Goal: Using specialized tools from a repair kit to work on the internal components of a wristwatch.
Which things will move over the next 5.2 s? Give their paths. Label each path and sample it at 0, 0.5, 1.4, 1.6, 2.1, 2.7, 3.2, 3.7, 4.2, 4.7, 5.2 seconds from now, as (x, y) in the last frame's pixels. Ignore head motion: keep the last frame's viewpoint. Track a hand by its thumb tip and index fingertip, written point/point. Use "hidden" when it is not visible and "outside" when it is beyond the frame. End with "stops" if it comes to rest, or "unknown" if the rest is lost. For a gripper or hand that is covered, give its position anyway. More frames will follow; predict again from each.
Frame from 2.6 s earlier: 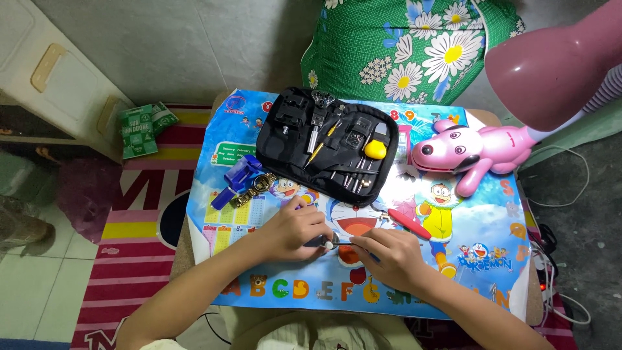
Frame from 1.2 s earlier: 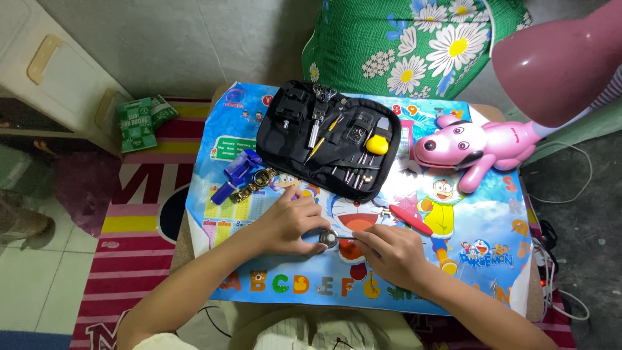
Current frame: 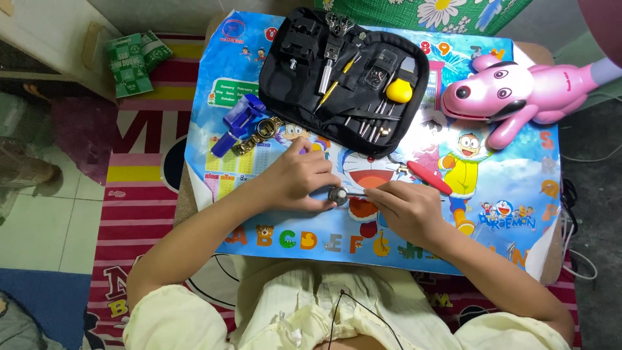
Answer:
thin metal tool with white cotton tip: (358, 195) (358, 198) (359, 201) (357, 200) (373, 183) outside outside (359, 125) (360, 193) (360, 201) (355, 206)
left hand: (338, 203)/(337, 184) (339, 203)/(337, 184) (335, 204)/(336, 186) (335, 204)/(337, 186) (339, 201)/(341, 185) (338, 201)/(340, 187) (337, 202)/(338, 187) (338, 206)/(335, 188) (320, 154)/(315, 168) (327, 161)/(326, 172) (333, 228)/(333, 203)
right hand: (374, 193)/(371, 189) (379, 196)/(366, 193) (374, 204)/(366, 198) (375, 203)/(365, 198) (386, 186)/(380, 184) outside outside (379, 127)/(372, 130) (375, 192)/(369, 189) (369, 196)/(363, 193) (365, 203)/(363, 204)

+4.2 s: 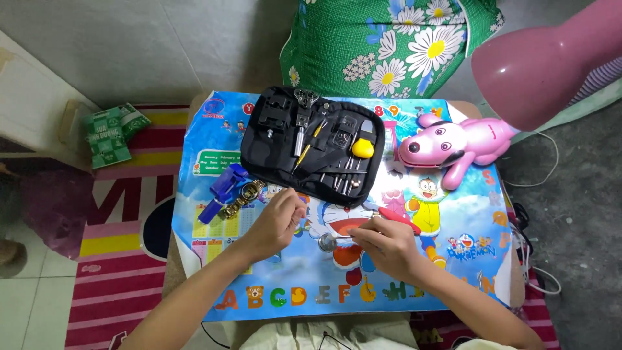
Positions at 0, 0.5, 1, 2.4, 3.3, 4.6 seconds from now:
round metal watch case back: (327, 243) (327, 243) (332, 242) (339, 252) (328, 253) (324, 252)
thin metal tool with white cotton tip: (343, 237) (345, 245) (340, 250) (347, 240) (345, 244) (340, 244)
left hand: (304, 207)/(301, 219) (311, 212)/(310, 222) (324, 273)/(320, 250) (338, 265)/(330, 243) (329, 260)/(323, 243) (322, 264)/(321, 244)
right hand: (356, 234)/(350, 232) (351, 239)/(346, 237) (349, 246)/(347, 247) (358, 238)/(354, 235) (357, 241)/(352, 240) (357, 244)/(347, 236)

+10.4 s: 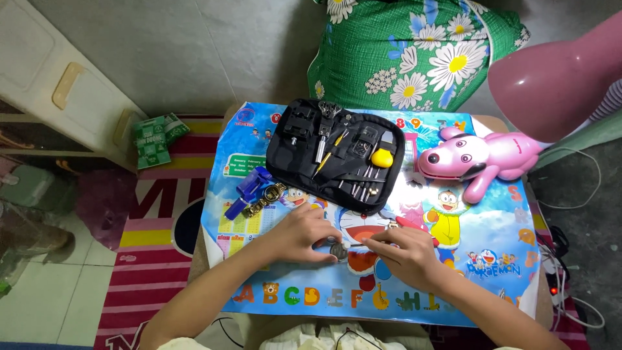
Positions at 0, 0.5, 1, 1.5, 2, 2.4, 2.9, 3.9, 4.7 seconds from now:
right hand: (375, 246)/(363, 243) (372, 244)/(361, 238) (371, 237)/(365, 234) (379, 235)/(370, 230) (382, 235)/(367, 228) (382, 235)/(367, 230) (375, 233)/(368, 228) (367, 247)/(360, 240) (366, 247)/(354, 237)

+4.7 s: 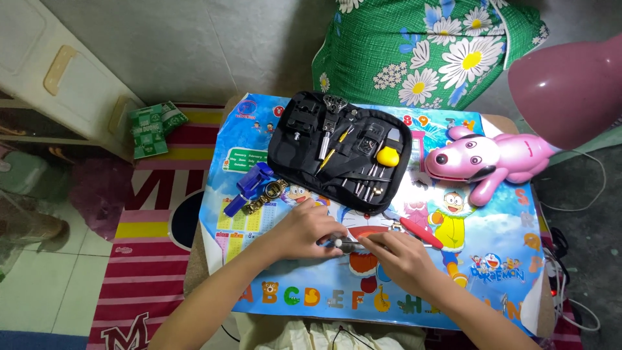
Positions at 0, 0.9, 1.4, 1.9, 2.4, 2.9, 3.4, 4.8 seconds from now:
round metal watch case back: (344, 245) (341, 245) (349, 246) (358, 254) (343, 240) stops
thin metal tool with white cotton tip: (355, 243) (355, 247) (357, 239) (374, 227) (364, 236) (359, 240) stops
left hand: (338, 254)/(344, 236) (333, 249)/(341, 235) (342, 247)/(342, 233) (360, 259)/(355, 233) (342, 245)/(340, 230) (347, 248)/(344, 231) (346, 247)/(343, 231) (341, 248)/(340, 230)
right hand: (372, 250)/(361, 239) (369, 248)/(361, 242) (373, 242)/(365, 236) (391, 232)/(381, 225) (380, 233)/(370, 233) (375, 237)/(363, 234) (376, 239)/(363, 235) (376, 244)/(367, 235)

